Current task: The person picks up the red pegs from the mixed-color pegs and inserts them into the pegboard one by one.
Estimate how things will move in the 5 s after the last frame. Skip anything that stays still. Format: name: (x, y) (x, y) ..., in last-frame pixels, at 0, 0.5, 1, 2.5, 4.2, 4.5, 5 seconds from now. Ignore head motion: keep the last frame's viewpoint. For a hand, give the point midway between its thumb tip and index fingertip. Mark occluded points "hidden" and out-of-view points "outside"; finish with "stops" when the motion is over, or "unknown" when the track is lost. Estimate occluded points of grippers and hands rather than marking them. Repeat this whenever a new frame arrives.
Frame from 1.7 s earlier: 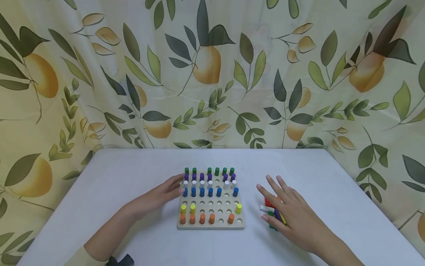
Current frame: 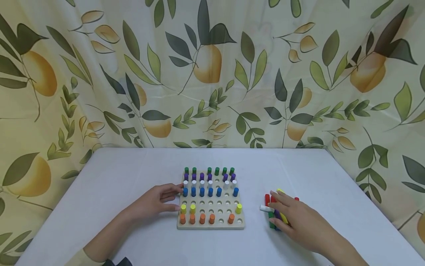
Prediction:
red peg: hidden hidden hidden (302, 210) hidden (305, 201) (299, 192)
right hand: (275, 214) (284, 214) (294, 209) (309, 206) unknown

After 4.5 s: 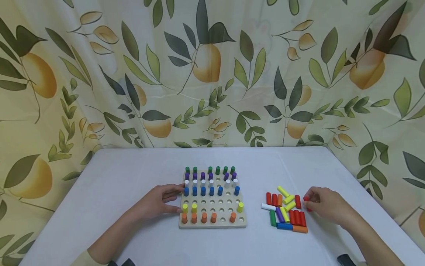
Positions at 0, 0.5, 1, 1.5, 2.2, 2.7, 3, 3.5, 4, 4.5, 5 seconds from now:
red peg: (306, 199) (300, 190) (296, 189) (297, 186) (293, 186) (294, 185) (293, 185) (285, 189) (283, 187) (288, 177) (291, 174)
right hand: (310, 203) (305, 194) (302, 192) (301, 190) (297, 189) (298, 188) (297, 187) (289, 190) (286, 187) (293, 177) (293, 173)

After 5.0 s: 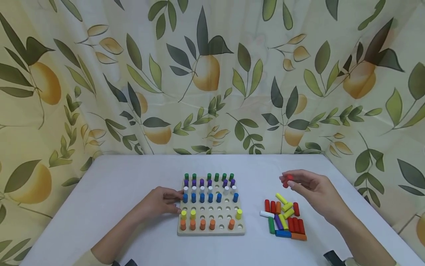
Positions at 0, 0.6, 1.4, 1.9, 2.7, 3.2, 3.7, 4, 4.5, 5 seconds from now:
red peg: (288, 180) (275, 187) (273, 188) (271, 188) (259, 184) (255, 183) (246, 184) (242, 182) (236, 181) (233, 180)
right hand: (291, 179) (279, 187) (277, 188) (275, 188) (264, 184) (260, 183) (252, 184) (247, 182) (242, 180) (238, 181)

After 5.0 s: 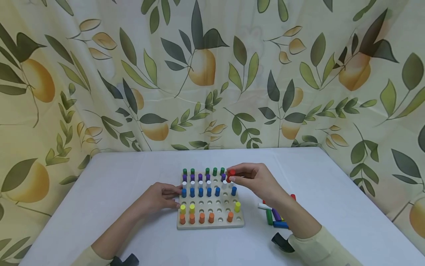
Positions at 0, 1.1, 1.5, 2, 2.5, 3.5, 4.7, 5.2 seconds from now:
red peg: (230, 174) (211, 185) (205, 186) (197, 189) (192, 190) (188, 193) (184, 197) (184, 197)
right hand: (236, 175) (217, 184) (212, 186) (204, 187) (198, 191) (195, 194) (190, 199) (190, 199)

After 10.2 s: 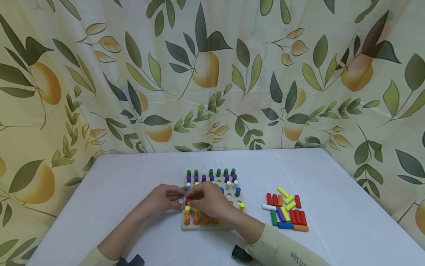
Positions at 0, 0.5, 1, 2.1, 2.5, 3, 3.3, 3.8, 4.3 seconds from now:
right hand: (194, 201) (199, 198) (213, 194) (241, 187) (255, 188) (266, 191) (276, 192) (293, 190) (302, 197)

